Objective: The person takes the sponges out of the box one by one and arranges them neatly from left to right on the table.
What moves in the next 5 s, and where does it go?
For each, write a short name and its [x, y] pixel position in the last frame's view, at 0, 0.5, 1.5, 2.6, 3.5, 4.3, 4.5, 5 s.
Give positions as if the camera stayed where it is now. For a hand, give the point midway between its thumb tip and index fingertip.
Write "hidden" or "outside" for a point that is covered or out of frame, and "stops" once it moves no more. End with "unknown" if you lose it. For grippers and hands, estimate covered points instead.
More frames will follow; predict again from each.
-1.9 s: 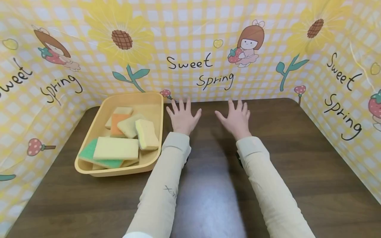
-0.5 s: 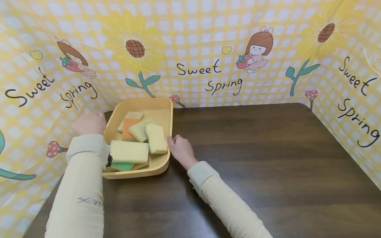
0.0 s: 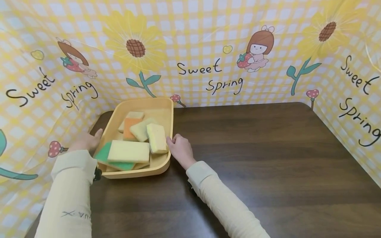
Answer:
yellow plastic tray: [136, 137] [137, 137] [145, 138] [173, 141] [196, 143] [207, 144] stops
right hand: [164, 140] [165, 140] [172, 141] [200, 146] [222, 148] [234, 149] stops

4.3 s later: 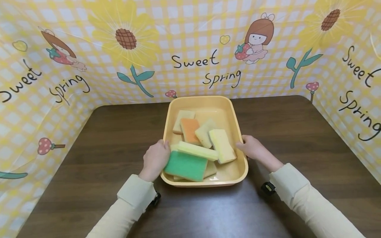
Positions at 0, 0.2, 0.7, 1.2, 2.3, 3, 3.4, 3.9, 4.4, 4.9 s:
yellow rectangular sponge: [198, 151] [198, 151] [198, 151] [198, 151] [198, 151] [197, 147] [199, 145] [205, 133] [231, 106] [250, 105]
right hand: [231, 144] [232, 145] [233, 144] [234, 144] [209, 153] [208, 153] [211, 151] [221, 139] [240, 116] [253, 115]

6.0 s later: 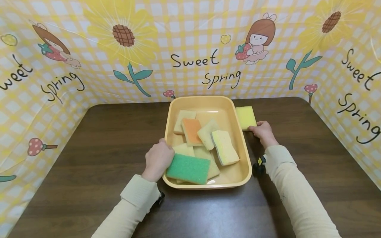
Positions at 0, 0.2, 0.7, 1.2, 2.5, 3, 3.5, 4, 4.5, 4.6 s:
right hand: [245, 127] [247, 126] [248, 125] [248, 125] [246, 117] [232, 124] [219, 143] [216, 153] [216, 158] [216, 158]

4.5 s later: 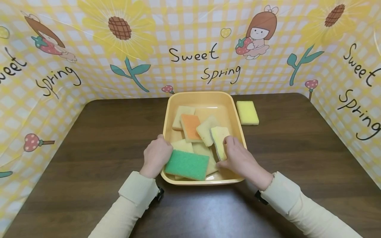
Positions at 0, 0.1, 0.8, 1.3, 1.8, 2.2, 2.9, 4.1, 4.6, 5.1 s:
wavy yellow and grey sponge: [221, 142] [221, 142] [221, 141] [222, 138] [225, 136] [224, 132] [233, 117] [266, 103] [271, 107] [270, 111]
right hand: [214, 155] [215, 155] [218, 154] [221, 151] [226, 149] [227, 146] [236, 130] [267, 109] [272, 111] [273, 115]

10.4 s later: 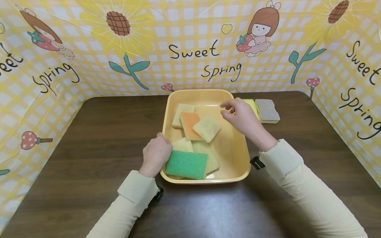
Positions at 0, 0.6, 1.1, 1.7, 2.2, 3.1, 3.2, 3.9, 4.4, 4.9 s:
pale yellow sponge: [207, 129] [207, 129] [201, 128] [201, 129] [201, 128] [208, 117] [209, 115] [223, 103] [242, 96] [258, 90]
right hand: [215, 110] [197, 124] [195, 132] [196, 135] [197, 134] [206, 120] [208, 119] [225, 105] [245, 100] [260, 96]

